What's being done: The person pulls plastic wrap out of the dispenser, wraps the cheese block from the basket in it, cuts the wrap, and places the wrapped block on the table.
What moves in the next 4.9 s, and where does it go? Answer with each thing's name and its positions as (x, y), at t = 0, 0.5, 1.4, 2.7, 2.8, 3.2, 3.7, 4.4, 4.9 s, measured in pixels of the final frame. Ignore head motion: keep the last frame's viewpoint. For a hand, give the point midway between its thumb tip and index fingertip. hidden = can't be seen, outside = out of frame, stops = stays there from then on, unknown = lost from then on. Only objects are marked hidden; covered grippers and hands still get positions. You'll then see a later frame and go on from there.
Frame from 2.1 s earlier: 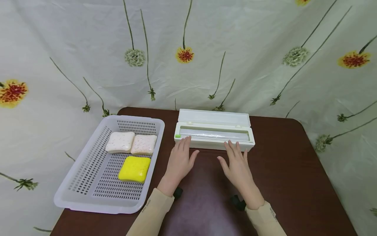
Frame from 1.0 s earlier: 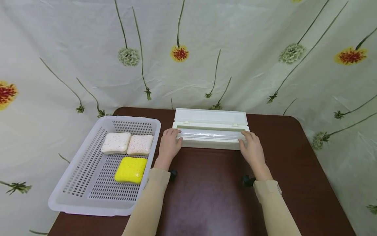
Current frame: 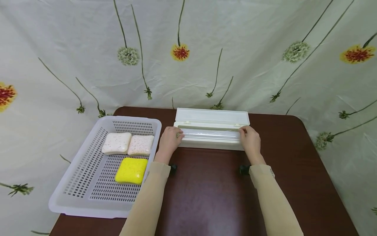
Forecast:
clear plastic wrap sheet: (211, 134) (211, 133) (214, 123) (218, 104) (219, 103) (221, 102) (224, 118) (222, 177) (220, 187)
left hand: (176, 134) (174, 129) (174, 110) (165, 69) (165, 65) (161, 62) (155, 93) (160, 203) (174, 234)
right hand: (232, 129) (233, 128) (244, 114) (274, 80) (277, 78) (289, 75) (300, 104) (290, 204) (263, 229)

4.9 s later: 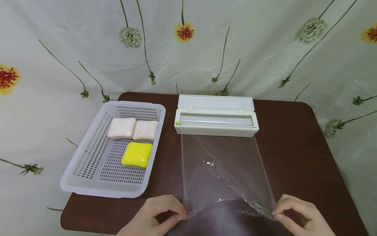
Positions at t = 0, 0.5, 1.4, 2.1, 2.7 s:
clear plastic wrap sheet: (224, 174) (217, 176) (215, 175) (215, 174) (215, 172)
left hand: (177, 217) (175, 220) (166, 217) (169, 214) (166, 209)
right hand: (265, 215) (245, 217) (237, 219) (238, 214) (238, 213)

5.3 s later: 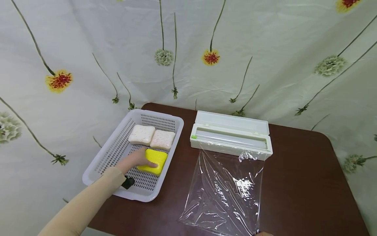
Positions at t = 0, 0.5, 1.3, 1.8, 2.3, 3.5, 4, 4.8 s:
yellow cheese block: (153, 161) (148, 157) (173, 160) (205, 180) (221, 187) (223, 193) stops
left hand: (144, 159) (139, 151) (161, 154) (194, 173) (210, 181) (207, 187) (186, 218) (179, 210)

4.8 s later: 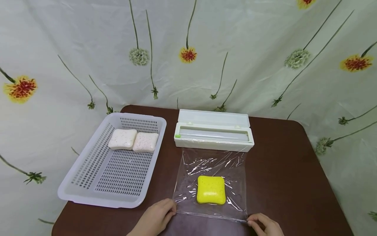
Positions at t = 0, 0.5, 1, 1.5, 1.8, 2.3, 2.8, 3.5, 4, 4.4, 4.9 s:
clear plastic wrap sheet: (211, 184) (213, 179) (212, 178) (212, 178) (212, 178) (212, 179) (212, 179) (212, 178) (213, 172) (214, 165) (214, 162)
yellow cheese block: (211, 190) (211, 190) (211, 190) (211, 190) (211, 190) (211, 190) (211, 190) (211, 190) (213, 180) (213, 169) (213, 162)
left hand: (168, 213) (177, 188) (173, 185) (173, 187) (174, 186) (181, 194) (178, 196) (177, 191) (175, 181) (178, 160) (180, 153)
right hand: (240, 221) (242, 197) (236, 189) (233, 192) (232, 191) (228, 202) (226, 206) (229, 203) (235, 189) (235, 170) (233, 160)

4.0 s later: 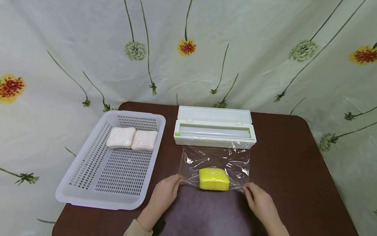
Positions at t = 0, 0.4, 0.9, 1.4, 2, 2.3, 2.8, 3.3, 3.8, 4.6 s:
clear plastic wrap sheet: (214, 170) (215, 163) (215, 160) (215, 157) stops
yellow cheese block: (214, 179) (214, 167) (214, 160) (214, 156) stops
left hand: (176, 180) (178, 159) (180, 151) (178, 148) (179, 146) (181, 147) (179, 147) (173, 141) (180, 136) (178, 137)
right hand: (236, 188) (236, 168) (235, 158) (235, 152) (236, 150) (235, 149) (237, 150) (234, 150) (242, 147) (180, 135)

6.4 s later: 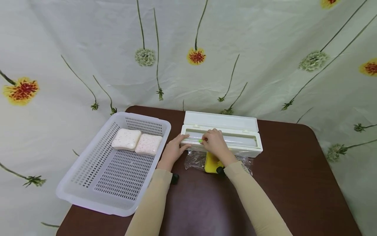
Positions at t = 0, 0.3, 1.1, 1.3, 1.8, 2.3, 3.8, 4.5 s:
green slide cutter: (202, 141) (222, 143) (244, 146) (262, 149) stops
left hand: (183, 140) (183, 140) (184, 139) (184, 139) (184, 140) (177, 144) (186, 152) (184, 155)
right hand: (194, 141) (213, 143) (239, 145) (254, 147) (256, 148) (253, 154) (244, 162) (241, 164)

